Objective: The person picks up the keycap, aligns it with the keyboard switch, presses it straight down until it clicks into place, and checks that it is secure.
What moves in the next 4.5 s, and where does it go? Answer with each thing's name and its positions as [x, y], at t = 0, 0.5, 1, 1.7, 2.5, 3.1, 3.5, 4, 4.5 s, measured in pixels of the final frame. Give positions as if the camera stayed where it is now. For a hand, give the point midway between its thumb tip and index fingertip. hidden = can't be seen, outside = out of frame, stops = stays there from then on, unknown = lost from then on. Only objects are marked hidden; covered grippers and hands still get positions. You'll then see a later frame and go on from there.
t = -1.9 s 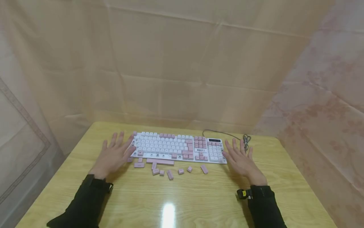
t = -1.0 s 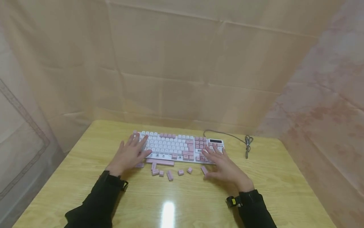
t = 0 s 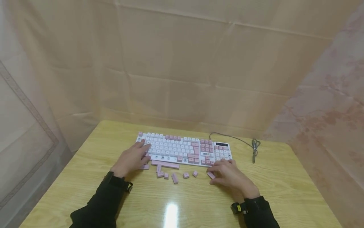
long pink keycap: [211, 175] [213, 176] [218, 167] [224, 161] [230, 154] stops
right hand: [209, 178] [211, 178] [216, 169] [224, 162] [230, 155] stops

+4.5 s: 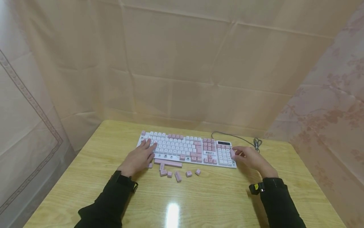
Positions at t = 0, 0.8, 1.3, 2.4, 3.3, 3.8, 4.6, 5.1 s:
right hand: [233, 153] [233, 153] [233, 154] [232, 153] [232, 155] [233, 154] [232, 155] [225, 149]

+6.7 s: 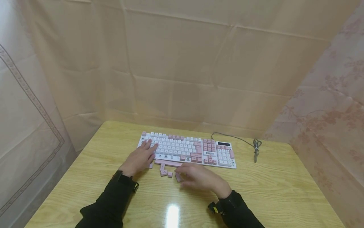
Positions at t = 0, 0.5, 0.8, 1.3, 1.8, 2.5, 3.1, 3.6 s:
long pink keycap: [178, 177] [178, 177] [179, 178] [177, 179] [178, 179] [180, 179] [181, 176] [188, 167]
right hand: [178, 179] [178, 180] [178, 180] [177, 180] [177, 182] [179, 181] [180, 179] [187, 168]

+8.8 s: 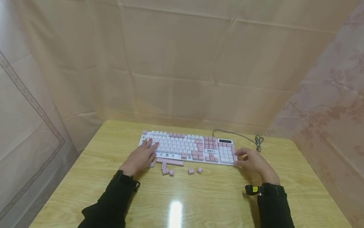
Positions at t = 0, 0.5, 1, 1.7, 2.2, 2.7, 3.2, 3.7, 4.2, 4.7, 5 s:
right hand: [234, 159] [235, 160] [236, 161] [234, 159] [233, 159] [233, 160] [227, 153] [209, 160] [200, 169] [199, 173] [199, 173]

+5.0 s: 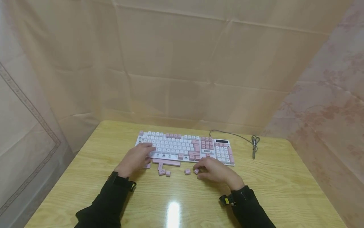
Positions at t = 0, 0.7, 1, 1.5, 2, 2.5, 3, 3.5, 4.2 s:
small pink keycap: [196, 171] [196, 172] [197, 173] [198, 172] [198, 173] [199, 173] [201, 169] [218, 151] [229, 145]
right hand: [195, 174] [195, 174] [196, 174] [197, 172] [197, 174] [197, 174] [200, 170] [216, 152] [227, 145]

